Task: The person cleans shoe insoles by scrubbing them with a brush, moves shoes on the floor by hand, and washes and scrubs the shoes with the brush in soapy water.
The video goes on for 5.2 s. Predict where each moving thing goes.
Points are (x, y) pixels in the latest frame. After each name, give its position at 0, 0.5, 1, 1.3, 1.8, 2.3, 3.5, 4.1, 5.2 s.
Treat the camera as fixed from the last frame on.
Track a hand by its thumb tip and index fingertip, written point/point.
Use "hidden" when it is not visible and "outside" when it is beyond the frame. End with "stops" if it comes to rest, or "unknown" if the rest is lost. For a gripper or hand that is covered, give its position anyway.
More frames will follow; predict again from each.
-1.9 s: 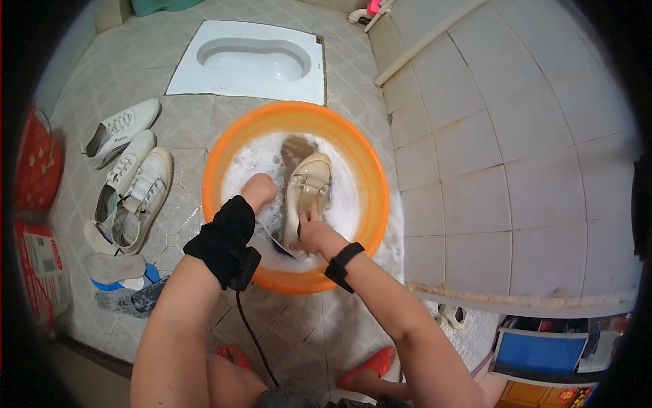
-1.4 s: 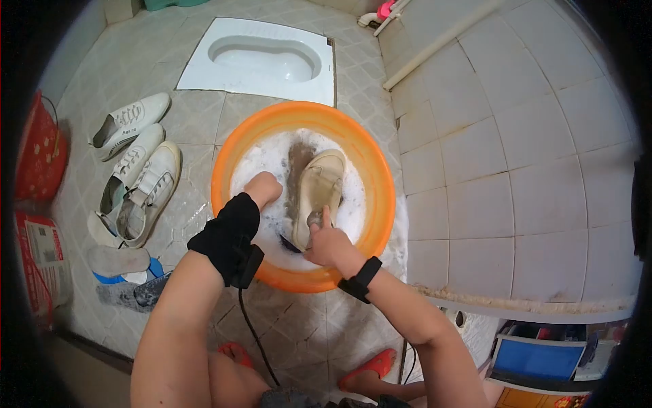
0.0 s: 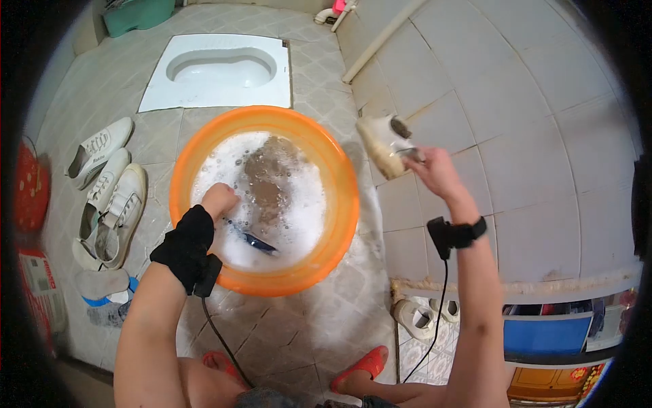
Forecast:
cream sneaker with dark trim: (385, 146) (367, 186) (367, 181) stops
cream slip-on sneaker: (414, 318) (414, 318) (410, 315) (400, 310) (283, 197) (270, 188) (272, 182) (275, 201) (343, 135)
blue scrubbing brush: (252, 239) (254, 239) (253, 237) (264, 244) (250, 255) (240, 251) (246, 245) (253, 253) (245, 245)
left hand: (236, 200)/(231, 199) (234, 200)/(232, 201) (242, 201)/(237, 202) (247, 248)/(238, 232) (227, 263)/(222, 247) (221, 259)/(213, 244) stops
right hand: (405, 161)/(406, 158) (386, 214)/(387, 216) (409, 308)/(412, 312) (405, 304)/(407, 304) (308, 221)/(319, 211) (258, 212)/(264, 173) (287, 222)/(276, 202) (288, 244)/(281, 228) (367, 176)/(366, 173)

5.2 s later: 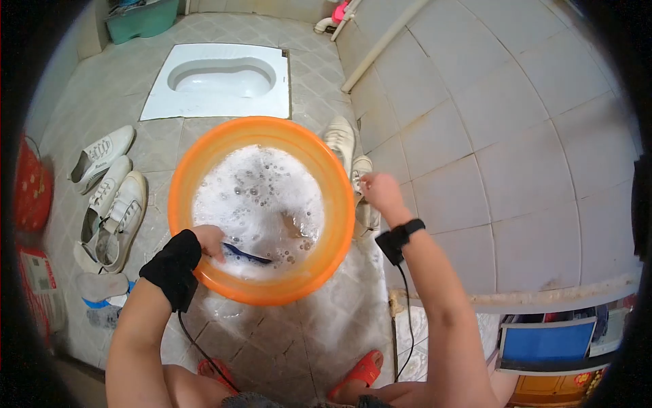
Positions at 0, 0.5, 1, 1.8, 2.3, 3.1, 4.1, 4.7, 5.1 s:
off-white laced sneaker: (450, 319) (450, 319) (440, 317) (394, 261) (262, 203) (266, 194) (263, 205) (259, 216) (256, 223)
blue scrubbing brush: (242, 254) (240, 255) (240, 257) (244, 255) (238, 257) (240, 256) (239, 255) (235, 258) (288, 194)
left hand: (219, 263)/(215, 249) (212, 260)/(212, 247) (216, 264)/(217, 250) (217, 260)/(210, 249) (217, 262)/(213, 250) (220, 263)/(214, 250) (215, 262)/(213, 249) (211, 255)/(210, 242) (268, 216)/(255, 203)
right hand: (363, 186)/(362, 183) (418, 325)/(423, 323) (434, 315)/(437, 311) (425, 305)/(415, 296) (271, 241)/(275, 223) (270, 245)/(259, 217) (282, 259)/(270, 234) (279, 263)/(288, 261) (271, 255)/(282, 263)

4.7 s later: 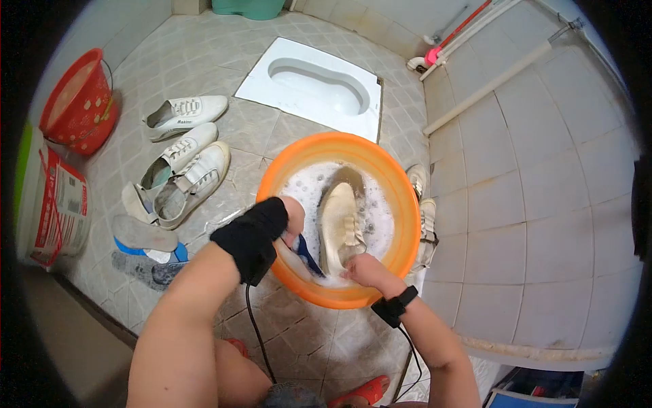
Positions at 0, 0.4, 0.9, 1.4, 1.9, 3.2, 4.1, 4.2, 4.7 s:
off-white laced sneaker: (341, 226) (342, 232) (354, 216) (371, 234) (371, 234) (339, 223) (346, 221) (347, 221) (410, 228)
blue scrubbing brush: (307, 256) (379, 216) (402, 245) (385, 251) (374, 267) (376, 220) (402, 262) (392, 253) (401, 231)
orange plastic basin: (337, 219) (337, 219) (337, 219) (337, 219) (337, 219) (337, 219) (335, 216) (330, 206) (319, 177)
left hand: (285, 246)/(285, 235) (359, 229)/(347, 214) (363, 265)/(354, 241) (430, 222)/(415, 211) (122, 53)/(138, 62) (332, 229)/(334, 228) (347, 229)/(344, 218) (336, 231)/(339, 213) (379, 258)/(378, 249)
right hand: (345, 272)/(353, 273) (347, 264)/(351, 273) (387, 253)/(387, 248) (383, 265)/(387, 261) (384, 267)/(377, 265) (371, 237)/(375, 226) (381, 278)/(387, 284) (372, 270)/(379, 276) (393, 239)/(384, 242)

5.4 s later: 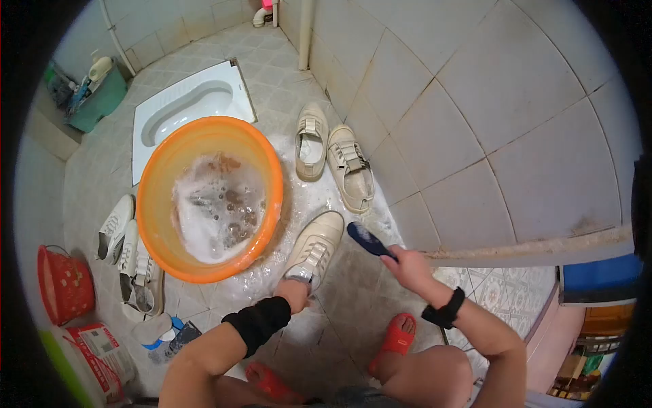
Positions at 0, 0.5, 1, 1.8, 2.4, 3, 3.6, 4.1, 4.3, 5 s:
blue scrubbing brush: (369, 242) (331, 230) (317, 250) (318, 248) (325, 239) (344, 210) (341, 214) (330, 231) (310, 259) (338, 236)
left hand: (313, 297)/(309, 291) (296, 263)/(302, 271) (290, 269)/(284, 267) (325, 286)/(320, 256) (317, 285)/(318, 261) (315, 284)/(317, 261) (316, 286)/(318, 262) (315, 286)/(315, 264) (315, 283)/(315, 261) (318, 280)/(318, 261)
right hand: (382, 258)/(388, 252) (355, 241)/(351, 222) (333, 266)/(326, 247) (340, 264)/(323, 247) (348, 250)/(336, 230) (344, 239)/(348, 228) (353, 232)/(344, 214) (333, 257)/(330, 242) (326, 275)/(315, 261) (354, 256)/(344, 235)

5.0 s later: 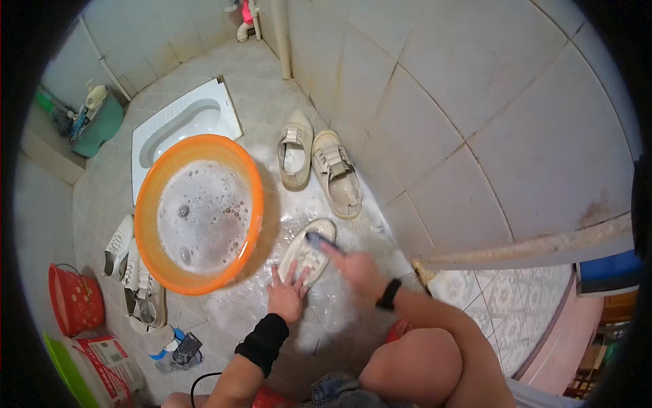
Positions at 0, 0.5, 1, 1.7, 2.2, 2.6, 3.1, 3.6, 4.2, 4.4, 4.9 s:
blue scrubbing brush: (322, 244) (323, 267) (338, 267) (316, 248) (333, 252) (309, 230) (296, 217) (282, 262) (307, 215) (297, 276) (317, 220)
left hand: (307, 290)/(306, 270) (307, 292)/(306, 269) (315, 281)/(312, 268) (318, 277)/(319, 262) (319, 279)/(319, 262) (314, 275)/(314, 254) (314, 274)/(314, 253) (283, 296)/(279, 297) (283, 294)/(276, 287) stops
right hand: (341, 264)/(327, 243) (341, 283)/(322, 265) (358, 286)/(340, 266) (332, 265)/(313, 247) (351, 269)/(334, 249) (329, 244)/(308, 225) (312, 233)/(297, 216) (302, 271)/(287, 255) (323, 241)/(307, 221) (319, 281)/(303, 268) (336, 239)/(322, 219)

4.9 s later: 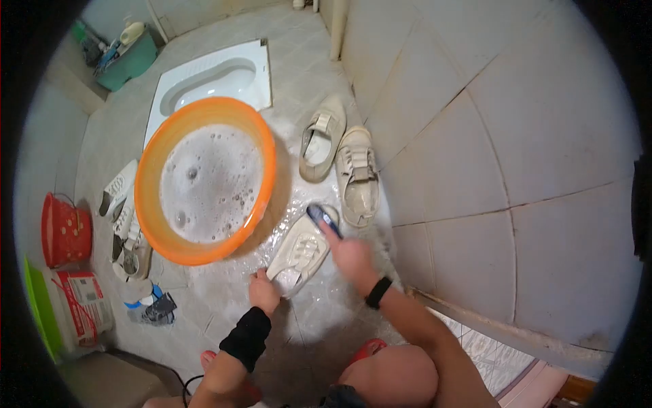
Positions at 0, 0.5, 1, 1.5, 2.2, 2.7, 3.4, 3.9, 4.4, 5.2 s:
blue scrubbing brush: (324, 221) (320, 240) (333, 229) (302, 279) (317, 252) (331, 234) (336, 237) (318, 256) (344, 242) (301, 262)
left hand: (271, 286)/(264, 271) (272, 285)/(266, 271) (281, 275)/(271, 264) (296, 273)/(293, 271) (300, 272)/(294, 273) (293, 247)/(303, 245) (288, 251)/(306, 250) (289, 254)/(307, 252) (306, 263)/(305, 280) (311, 277)/(315, 267)
right hand: (338, 247)/(329, 222) (339, 264)/(330, 242) (341, 248)/(338, 226) (328, 288)/(317, 266) (339, 275)/(324, 252) (333, 257)/(331, 235) (341, 261)/(340, 246) (332, 281)/(326, 264) (346, 263)/(350, 242) (328, 284)/(324, 260)

